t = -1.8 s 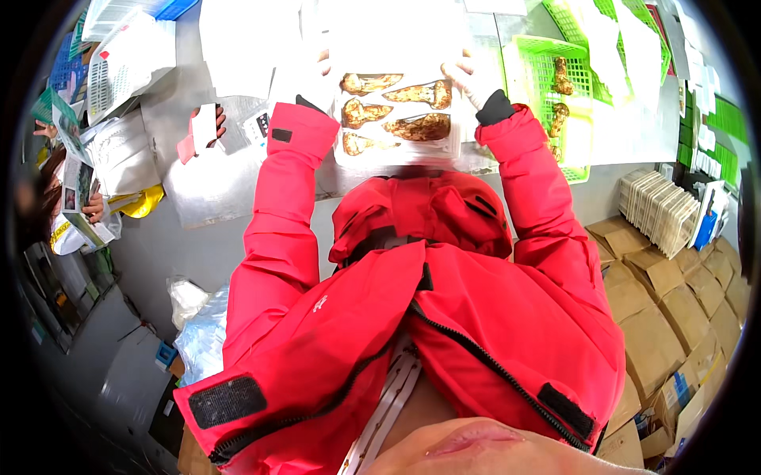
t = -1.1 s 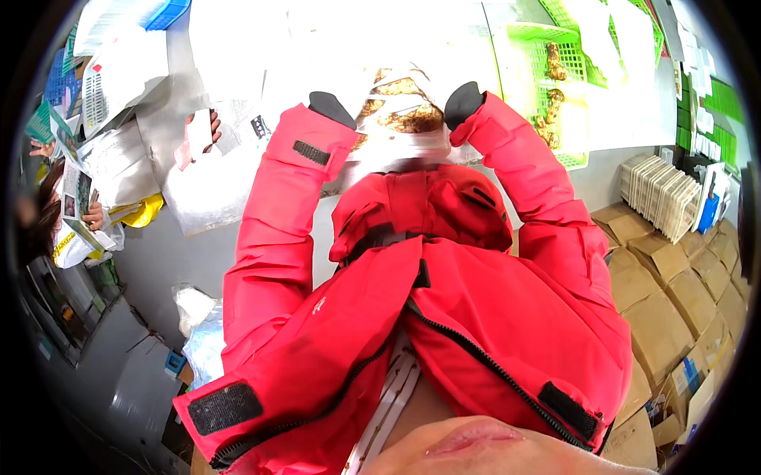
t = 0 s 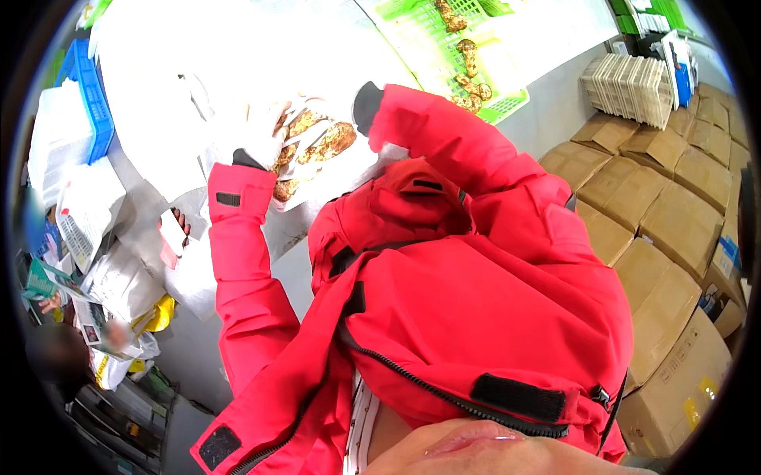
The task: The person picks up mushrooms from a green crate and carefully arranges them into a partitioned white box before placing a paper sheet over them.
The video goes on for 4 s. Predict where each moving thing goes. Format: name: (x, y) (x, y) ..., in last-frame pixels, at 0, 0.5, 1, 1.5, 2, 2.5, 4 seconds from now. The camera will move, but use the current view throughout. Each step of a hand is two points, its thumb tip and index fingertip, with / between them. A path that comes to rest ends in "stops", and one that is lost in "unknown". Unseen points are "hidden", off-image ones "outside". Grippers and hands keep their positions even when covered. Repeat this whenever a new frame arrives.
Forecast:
slender brown mushroom: (479, 90) hidden hidden hidden hidden (491, 93) (295, 87)
white pleated paper sheet: (268, 89) (279, 83) (267, 95) (270, 92) (286, 84) (277, 81) (276, 73)
left hand: (285, 126)/(288, 105) (251, 136)/(245, 119) (263, 154)/(246, 142) (289, 143)/(274, 126) (272, 130)/(269, 117) (266, 134)/(263, 110) (271, 125)/(266, 105)
right hand: (320, 108)/(307, 96) (466, 57)/(477, 38) (295, 115)/(284, 107) (296, 110)/(288, 99) (321, 95)/(309, 87) (492, 99)/(491, 92) (318, 47)/(315, 21)

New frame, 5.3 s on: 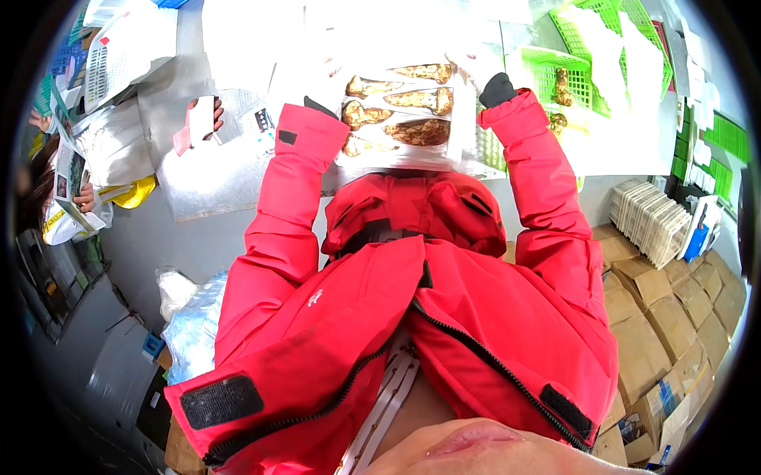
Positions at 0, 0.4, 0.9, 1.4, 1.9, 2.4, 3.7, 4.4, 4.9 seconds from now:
slender brown mushroom: (426, 72) (409, 63) (410, 72) (414, 67) stops
thick brown mushroom: (562, 88) (562, 88) (562, 88) (562, 88) (549, 80) (556, 64) (365, 46) (393, 32) (482, 25)
white pleated paper sheet: (398, 44) (387, 40) (381, 41) (430, 21) (387, 28) stops
left hand: (353, 65)/(346, 55) (366, 63)/(359, 57) (366, 58)/(348, 45) (373, 66)/(369, 54) (353, 77)/(343, 59) (352, 86)/(341, 71) (353, 70)/(358, 51) (375, 39)/(378, 16) (386, 85)/(382, 66)
right hand: (443, 58)/(448, 62) (431, 72)/(429, 55) (422, 73)/(415, 50) (437, 66)/(436, 51) (545, 79)/(554, 75) (572, 65)/(575, 54) (382, 63)/(384, 25) (412, 30)/(408, 16) (478, 30)/(483, 10)

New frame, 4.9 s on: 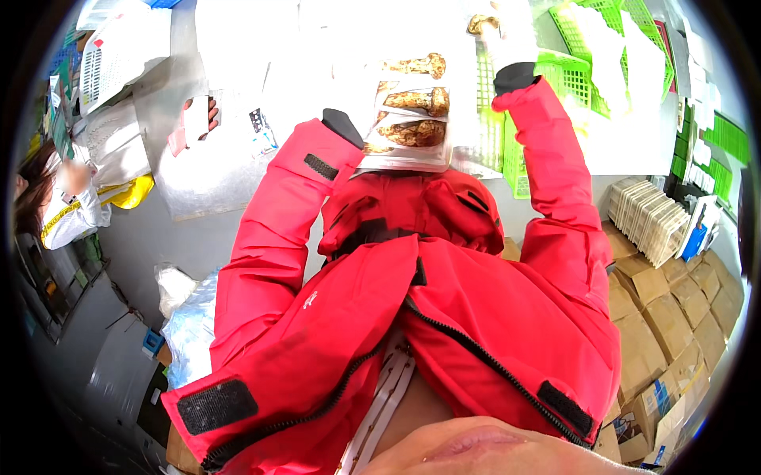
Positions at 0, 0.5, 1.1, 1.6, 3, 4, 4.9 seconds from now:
slender brown mushroom: (416, 65) (452, 32) (509, 13) stops
thick brown mushroom: (482, 24) (467, 18) (453, 14) (420, 68) stops
white pleated paper sheet: (392, 33) (389, 50) (398, 43) (395, 38) (395, 31) (391, 35) (392, 38)
left hand: (383, 84)/(379, 65) (375, 87)/(377, 76) (426, 99)/(433, 85) (393, 80)/(395, 65) (341, 43)/(329, 25) (350, 63)/(342, 48) (353, 65)/(343, 44)
right hand: (477, 29)/(482, 8) (450, 46)/(449, 15) (468, 27)/(451, 11) (439, 74)/(426, 48) (453, 20)/(454, 20) (484, 28)/(475, 17) (447, 50)/(450, 35)

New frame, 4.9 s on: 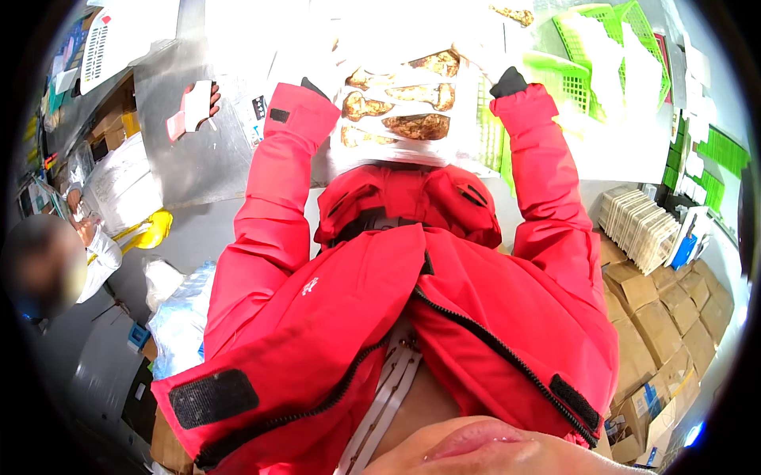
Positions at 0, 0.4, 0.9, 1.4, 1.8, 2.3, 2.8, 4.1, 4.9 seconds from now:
small round-capped mushroom: hidden hidden (554, 134) (545, 139) (557, 96) (380, 49) stops
small brown mushroom: hidden hidden hidden (527, 158) (527, 158) hidden hidden hidden (540, 87)
white pleated paper sheet: (398, 36) (402, 35) (394, 33) (381, 22) (381, 22) (384, 24) (401, 26) stops
left hand: (360, 59)/(350, 38) (366, 52)/(348, 32) (373, 62)/(368, 49) (360, 69)/(354, 45) (353, 74)/(340, 51) (364, 55)/(364, 34) (364, 54)/(372, 39) (370, 43)/(371, 24) (357, 52)/(357, 36)
right hand: (452, 50)/(455, 36) (459, 48)/(466, 35) (422, 72)/(423, 61) (547, 137)/(556, 136) (543, 105)/(547, 100) (384, 58)/(378, 39) (450, 22)/(446, 14) (431, 61)/(433, 49) (541, 89)/(540, 71)

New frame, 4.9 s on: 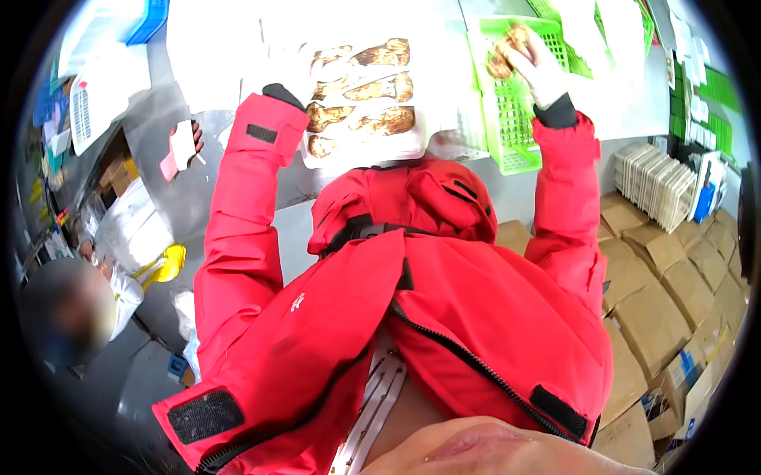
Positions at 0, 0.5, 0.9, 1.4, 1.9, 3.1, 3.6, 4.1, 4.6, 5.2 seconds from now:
slender brown mushroom: outside outside outside outside outside outside outside outside outside (325, 26)
small brown mushroom: (508, 52) (380, 27) (359, 35) (354, 33) (354, 40) (368, 28) stops
white pleated paper sheet: (351, 26) (357, 16) (347, 24) (345, 26) (345, 28) (358, 19) (344, 22) (349, 17) (356, 7) (356, 7)
left hand: (315, 60)/(311, 45) (327, 59)/(323, 43) (327, 60)/(323, 45) (325, 62)/(320, 44) (320, 64)/(319, 45) (321, 44)/(313, 34) (326, 43)/(316, 35) (320, 55)/(315, 39) (319, 92)/(300, 68) (338, 94)/(317, 62)
right hand: (511, 55)/(508, 36) (390, 24)/(379, 6) (362, 26)/(363, 23) (366, 22)/(365, 15) (366, 41)/(367, 27) (400, 13)/(413, 19) (375, 37)/(365, 20) (402, 8)/outside outside (350, 24)/(341, 16)

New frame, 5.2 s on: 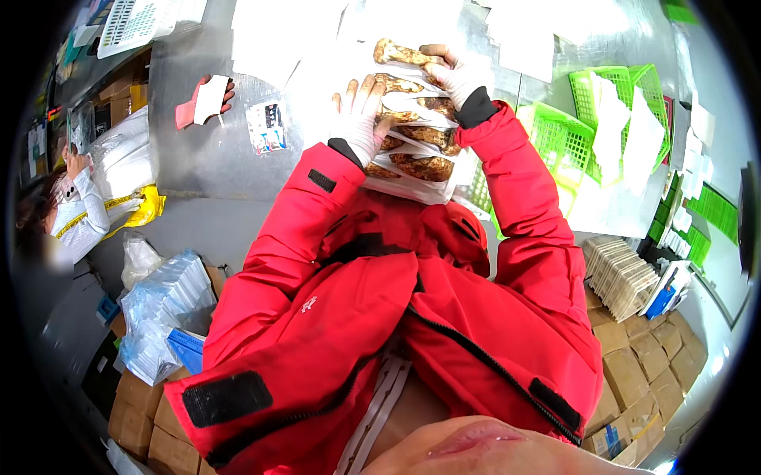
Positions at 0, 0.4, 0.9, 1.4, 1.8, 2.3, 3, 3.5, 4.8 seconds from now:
slender brown mushroom: (405, 55) (412, 62) stops
left hand: (386, 120)/(383, 83) (400, 99)/(399, 63) (405, 85)/(404, 57) (400, 72)/(402, 41) stops
right hand: (430, 65)/(424, 53) (436, 73)/(433, 59) (433, 86)/(427, 72) (478, 74)/(483, 66) (479, 70)/(484, 69) (485, 81)/(483, 66) (474, 77)/(477, 70) (474, 67)/(491, 61) (384, 143)/(373, 111)

